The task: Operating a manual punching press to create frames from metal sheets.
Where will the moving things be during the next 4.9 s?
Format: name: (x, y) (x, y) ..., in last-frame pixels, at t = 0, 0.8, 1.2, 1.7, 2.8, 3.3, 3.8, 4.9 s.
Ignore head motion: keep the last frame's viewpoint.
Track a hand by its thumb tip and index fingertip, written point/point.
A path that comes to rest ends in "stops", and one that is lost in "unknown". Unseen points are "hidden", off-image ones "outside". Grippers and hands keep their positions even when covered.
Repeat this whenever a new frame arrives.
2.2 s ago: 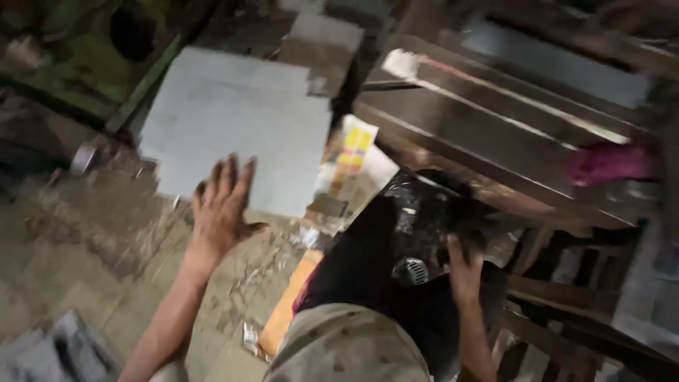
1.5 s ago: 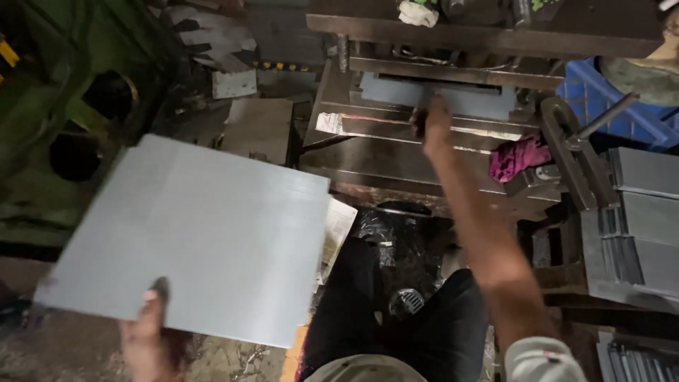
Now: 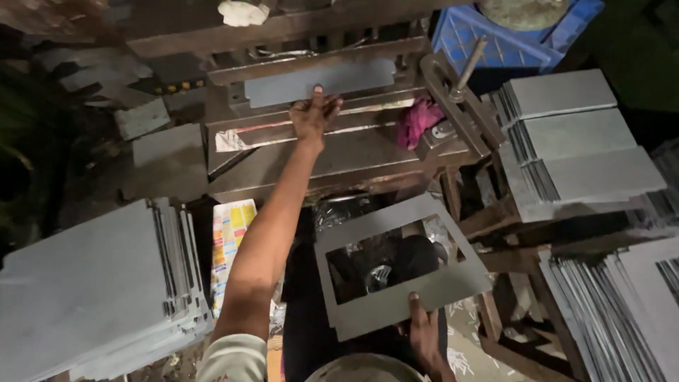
grey metal sheet: (401, 265) outside outside outside hidden hidden hidden (641, 295)
grey metal sheet: (320, 82) (339, 60) (339, 60) (339, 60) (339, 60) (336, 85) (355, 138) (404, 261)
grey metal sheet: (83, 289) hidden hidden hidden (103, 301) (98, 286) (227, 236) (331, 73)
left hand: (319, 88)/(324, 99) (339, 250)/(344, 247) (343, 249)/(347, 244) (341, 254)/(344, 250) (177, 308)/(117, 277) (83, 368)/(59, 343) (161, 294)/(200, 284) (333, 78)/(339, 90)
right hand: (415, 298)/(415, 295) outside outside/(641, 326) (657, 280)/outside (344, 243)/(344, 234) (352, 80)/(330, 110) (369, 198)/(369, 179) (422, 292)/(422, 290)

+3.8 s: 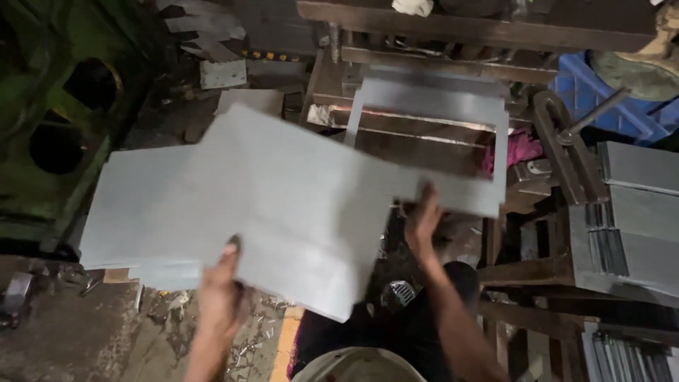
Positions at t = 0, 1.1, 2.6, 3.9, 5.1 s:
grey metal sheet: (428, 143) (446, 279) outside stops
grey metal sheet: (292, 207) (424, 73) (418, 58) (413, 92) (434, 277)
grey metal sheet: (133, 207) (133, 207) (133, 207) (188, 223) (420, 68)
left hand: (229, 245)/(256, 245) (427, 78)/(429, 92) (363, 256)/(365, 245) (193, 287)/(167, 247) (409, 80)/(410, 87)
right hand: (424, 206)/(431, 188) (456, 316)/(455, 313) (505, 293)/(491, 293) (416, 118)/(422, 112) (451, 306)/(453, 306)

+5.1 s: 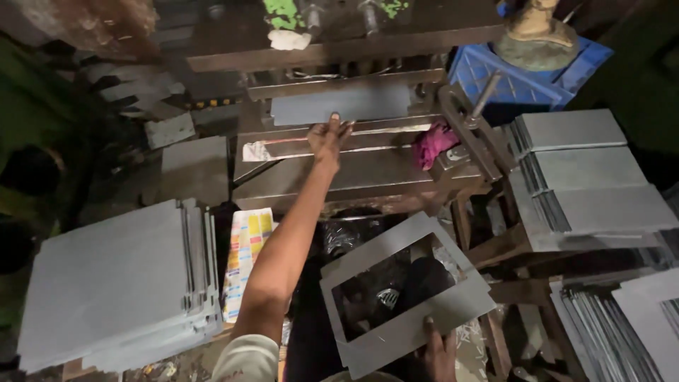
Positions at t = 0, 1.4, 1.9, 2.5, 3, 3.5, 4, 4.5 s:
grey metal sheet: (406, 294) outside outside hidden hidden hidden hidden (638, 298)
grey metal sheet: (339, 105) (349, 91) (349, 91) (349, 91) (349, 91) (337, 110) (348, 120) (404, 249)
grey metal sheet: (104, 284) (104, 284) (104, 284) (104, 284) (36, 346) (107, 320) (127, 295) (327, 148)
left hand: (336, 115)/(339, 121) (343, 258)/(346, 252) (337, 265)/(338, 261) (249, 258)/(239, 233) (188, 274)/(132, 262) (147, 372)/(111, 344) (98, 373)/(106, 351) (305, 177)/(317, 181)
right hand: (429, 319)/(432, 317) (620, 324)/(600, 335) (631, 341)/outside (494, 298)/(510, 293) (361, 272)/(363, 264) (363, 112)/(338, 138) (357, 146)/(360, 132) (423, 296)/(424, 283)

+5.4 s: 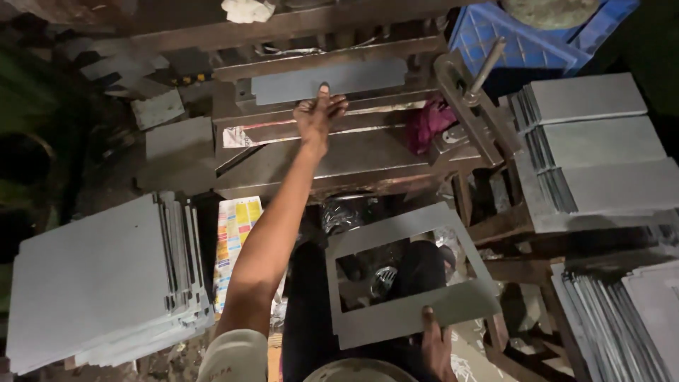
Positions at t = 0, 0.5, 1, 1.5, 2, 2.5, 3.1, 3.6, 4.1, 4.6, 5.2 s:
grey metal sheet: (412, 276) (471, 286) outside (604, 311) stops
grey metal sheet: (329, 80) (341, 73) (341, 73) (341, 73) (341, 73) (334, 94) (389, 217) (413, 261) (400, 271) (431, 277) outside
grey metal sheet: (90, 281) (90, 281) (90, 281) (90, 281) (105, 326) (120, 312) (201, 229) (316, 104) (330, 79) (335, 69) (335, 69)
left hand: (325, 88)/(331, 100) (364, 150)/(369, 147) (323, 236)/(329, 231) (259, 269)/(260, 254) (173, 307)/(113, 293) (161, 360)/(115, 334) (175, 271)/(187, 263) (309, 127)/(309, 122) (328, 85)/(335, 96) (357, 169)/(365, 168) (324, 240)/(331, 237)
right hand: (429, 311)/(435, 306) (484, 328)/(460, 319) outside (486, 303)/(479, 301) (362, 176)/(357, 184) (344, 89)/(332, 113) (406, 256)/(407, 250) (434, 300)/(430, 302) (421, 302)/(414, 310) (458, 317)/(443, 307) outside

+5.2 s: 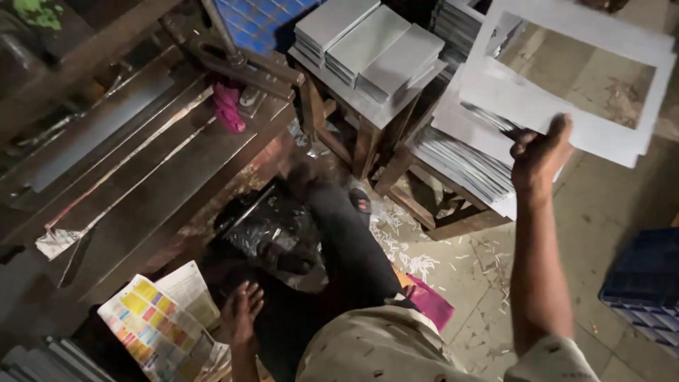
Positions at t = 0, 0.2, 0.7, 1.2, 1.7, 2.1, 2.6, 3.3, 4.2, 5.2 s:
grey metal sheet: (568, 76) (499, 110) (511, 113) hidden hidden hidden hidden hidden hidden (435, 136)
grey metal sheet: (101, 133) (101, 133) (101, 133) (101, 133) (101, 133) (101, 133) (101, 133) (101, 133) (126, 160) (303, 245)
grey metal sheet: outside outside outside outside outside outside outside outside (164, 361) (91, 163)
left hand: (242, 292)/(246, 283) (250, 296)/(252, 288) (257, 300)/(260, 292) outside outside outside outside outside outside (94, 172)/(108, 178)
right hand: (570, 112)/(541, 126) (476, 155)/(476, 167) (447, 143)/(482, 108) unknown

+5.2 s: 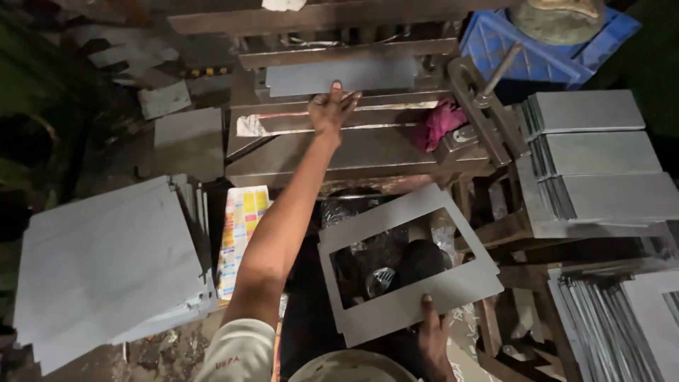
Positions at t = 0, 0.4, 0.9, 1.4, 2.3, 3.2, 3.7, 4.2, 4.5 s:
grey metal sheet: (408, 265) (420, 262) (647, 340) (675, 317) stops
grey metal sheet: (342, 75) (350, 59) (352, 52) (352, 52) (352, 52) (352, 90) (404, 233) (427, 258) (433, 266)
grey metal sheet: (111, 276) (111, 276) hidden hidden (114, 285) (218, 287) (325, 164) (348, 84) (352, 71)
left hand: (337, 83)/(339, 94) (354, 75)/(362, 85) (354, 226)/(361, 223) (363, 243)/(370, 239) (186, 329)/(122, 315) (165, 345)/(180, 329) (306, 212)/(305, 207) (345, 100)/(345, 104) (351, 76)/(352, 90)
right hand: (429, 298)/(434, 289) (439, 302)/(439, 295) outside/(606, 374) (578, 322)/(576, 325) (353, 280)/(351, 275) (360, 97)/(353, 110) (417, 259)/(420, 248) (442, 288)/(435, 289) (447, 295)/(454, 283)

